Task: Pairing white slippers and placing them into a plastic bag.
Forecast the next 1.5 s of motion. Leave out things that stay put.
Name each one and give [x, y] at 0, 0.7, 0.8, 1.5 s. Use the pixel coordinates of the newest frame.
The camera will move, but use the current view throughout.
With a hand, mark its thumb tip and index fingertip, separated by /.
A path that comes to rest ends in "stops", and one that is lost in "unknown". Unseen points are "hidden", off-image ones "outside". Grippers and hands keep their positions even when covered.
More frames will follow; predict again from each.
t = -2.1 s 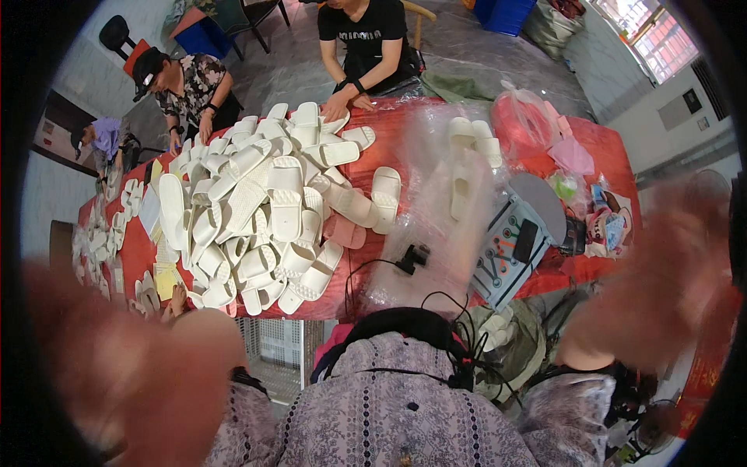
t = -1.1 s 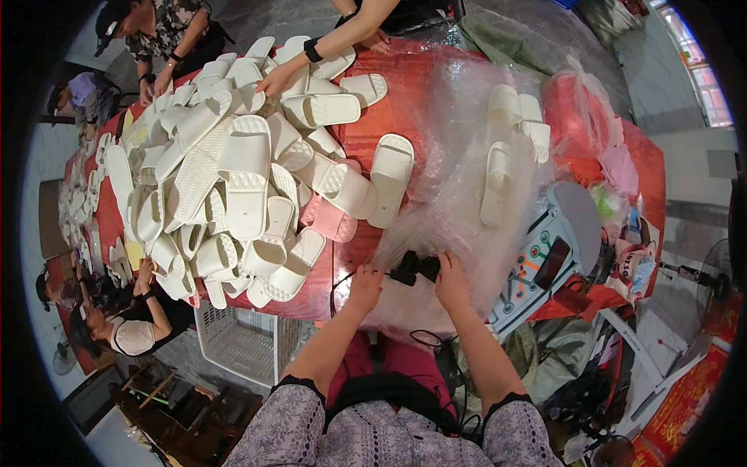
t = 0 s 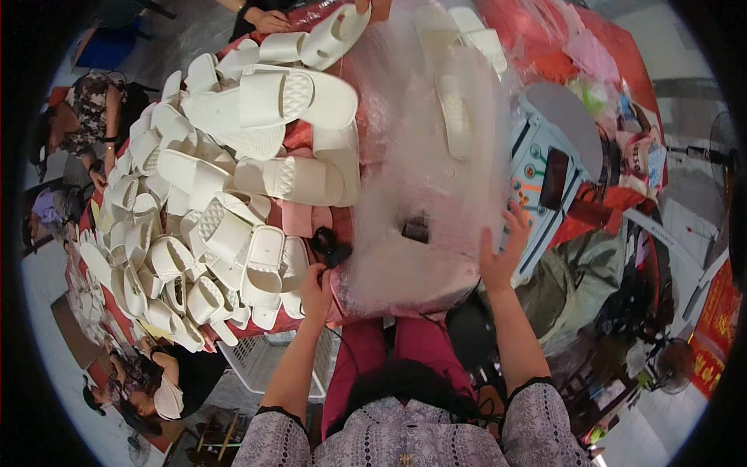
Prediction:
left hand: [326, 274]/[323, 270] [302, 364]/[297, 361] [304, 367]/[299, 365] [366, 343]/[367, 341]
right hand: [489, 232]/[506, 216] [460, 317]/[476, 302] [460, 315]/[477, 300] [482, 314]/[491, 302]

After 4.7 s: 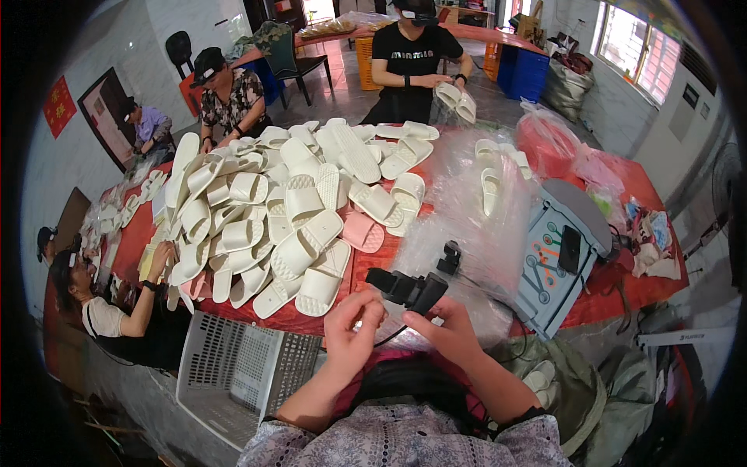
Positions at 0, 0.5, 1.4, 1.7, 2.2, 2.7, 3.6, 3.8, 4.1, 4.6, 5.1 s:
black device with strap: [411, 288] [394, 290] [394, 279] [380, 301] [382, 298] [355, 335] [357, 339] hidden hidden hidden hidden
black device with strap: [449, 258] [449, 258] [449, 258] [449, 258] [449, 258] [449, 258] [449, 258] [449, 258] [450, 259] [445, 268] [429, 274]
left hand: [379, 308]/[380, 301] [378, 293]/[374, 259] [404, 238]/[362, 202] [415, 211]/[388, 174] [434, 188]/[432, 181] [434, 200]/[444, 205] [389, 208]/[396, 215] [371, 245]/[375, 251] [347, 295]/[350, 302] [379, 308]/[383, 314] [427, 310]/[414, 263]
right hand: [404, 320]/[406, 314] [392, 319]/[407, 313] [387, 312]/[395, 309] [381, 326]/[384, 322] [379, 323]/[387, 326] [394, 305]/[386, 304] [402, 328]/[403, 327] [438, 305]/[440, 306] [460, 283]/[465, 276] [460, 283]/[462, 288] [433, 315]/[428, 318]

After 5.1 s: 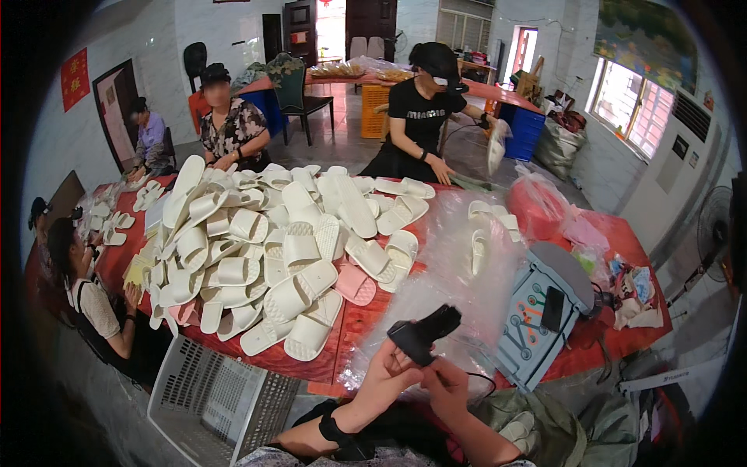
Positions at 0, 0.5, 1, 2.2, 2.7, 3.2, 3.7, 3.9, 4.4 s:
black device with strap: [423, 333] [434, 353] [430, 348] [446, 350] [457, 372] [449, 372] [479, 387] [488, 390] [492, 401]
left hand: [419, 365]/[409, 322] [431, 370]/[418, 334] [427, 365]/[415, 335] [443, 367]/[429, 340] [444, 387]/[433, 365] [432, 389]/[424, 376] [451, 403]/[452, 376] [456, 405]/[456, 386] [432, 387]/[438, 380]
right hand: [423, 369]/[418, 372] [444, 362]/[438, 338] [445, 362]/[454, 312] [446, 310]/[464, 281] [446, 283]/[466, 270] [442, 286]/[443, 282] [466, 285]/[462, 282] [465, 286]/[462, 283] [476, 294]/[476, 294]

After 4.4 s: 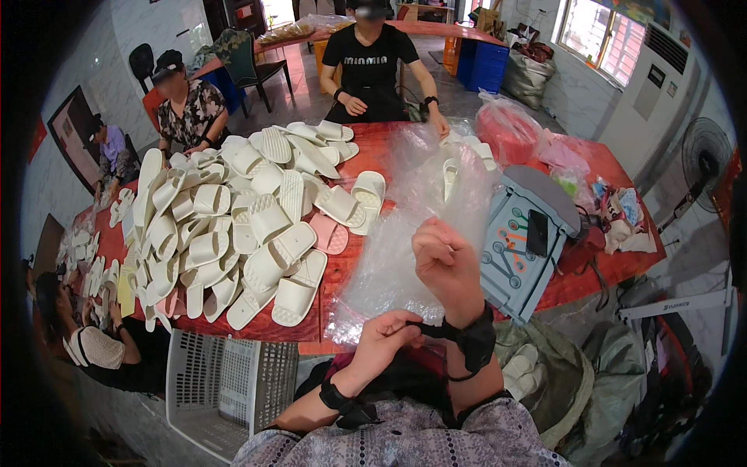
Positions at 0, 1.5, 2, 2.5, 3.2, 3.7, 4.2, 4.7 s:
left hand: [415, 330]/[420, 321] [399, 334]/[414, 337] [397, 346]/[410, 346] [407, 361]/[418, 360] [419, 329]/[432, 322] [408, 335]/[418, 326] [421, 335]/[426, 317] [427, 340]/[431, 335]
right hand: [442, 221]/[443, 220] [337, 299]/[350, 316] [327, 325]/[343, 340] [323, 332]/[336, 348] [343, 295]/[345, 291] [351, 277]/[349, 282] [381, 240]/[383, 238] [379, 241]/[379, 236]

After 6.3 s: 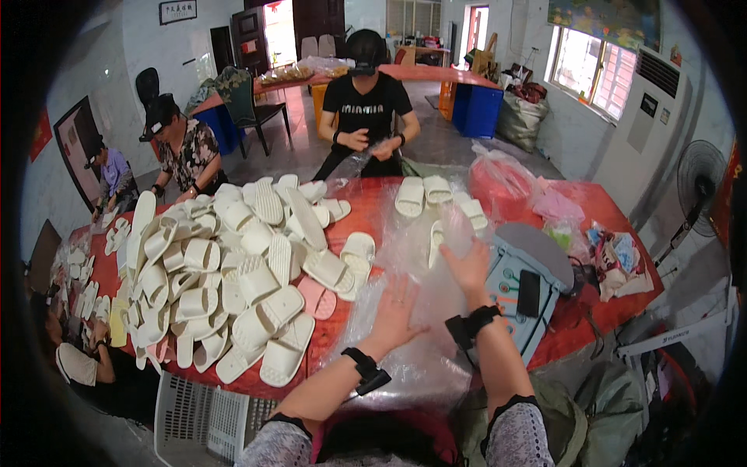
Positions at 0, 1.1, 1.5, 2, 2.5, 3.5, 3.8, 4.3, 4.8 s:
stack of clear plastic bags: [426, 309] [424, 302] [417, 301] [416, 308] [466, 306] [440, 340] [441, 333] [446, 339] [406, 329]
white slipper: [437, 243] [437, 243] [437, 243] [437, 243] [437, 243] [402, 294] [365, 322] [323, 283] [292, 317]
left hand: [426, 324]/[418, 286] [441, 334]/[446, 319] [451, 323]/[445, 303] [458, 347]/[456, 316] [424, 339]/[423, 321] [421, 331]/[396, 311] [373, 365]/[348, 336] [330, 327]/[310, 297] [345, 290]/[366, 299]
right hand: [443, 249]/[476, 237] [481, 270]/[494, 274] [459, 276]/[485, 277] [464, 284]/[482, 270] [532, 255]/[544, 244] [503, 332]/[505, 317] [517, 327]/[513, 320] [520, 338]/[516, 330] [471, 326]/[472, 302]

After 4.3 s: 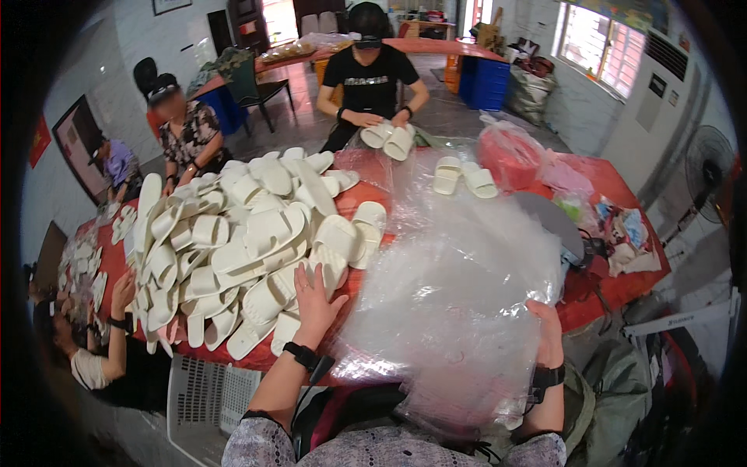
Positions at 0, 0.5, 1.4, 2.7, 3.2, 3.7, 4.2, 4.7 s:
stack of clear plastic bags: [458, 304] [416, 291] [399, 328] [395, 320] [403, 308] [393, 302] [406, 303] [405, 305]
white slipper: [331, 251] [300, 287] stops
blue-gray toy board: [554, 233] [554, 233] [554, 233] [554, 233] [554, 233] [554, 233] [554, 233] [541, 266]
left hand: [339, 296]/[318, 265] [353, 256]/[375, 265] [350, 327]/[339, 307] [417, 342]/[418, 333] [402, 317]/[402, 300] [429, 320]/[425, 301] [443, 315]/[440, 299] [436, 319]/[430, 289]
right hand: [532, 304]/[527, 296] [482, 291]/[483, 268] [447, 322]/[452, 306] [420, 338]/[421, 320] [465, 321]/[455, 319] [483, 324]/[477, 322] [437, 353]/[431, 343] [478, 324]/[476, 322]

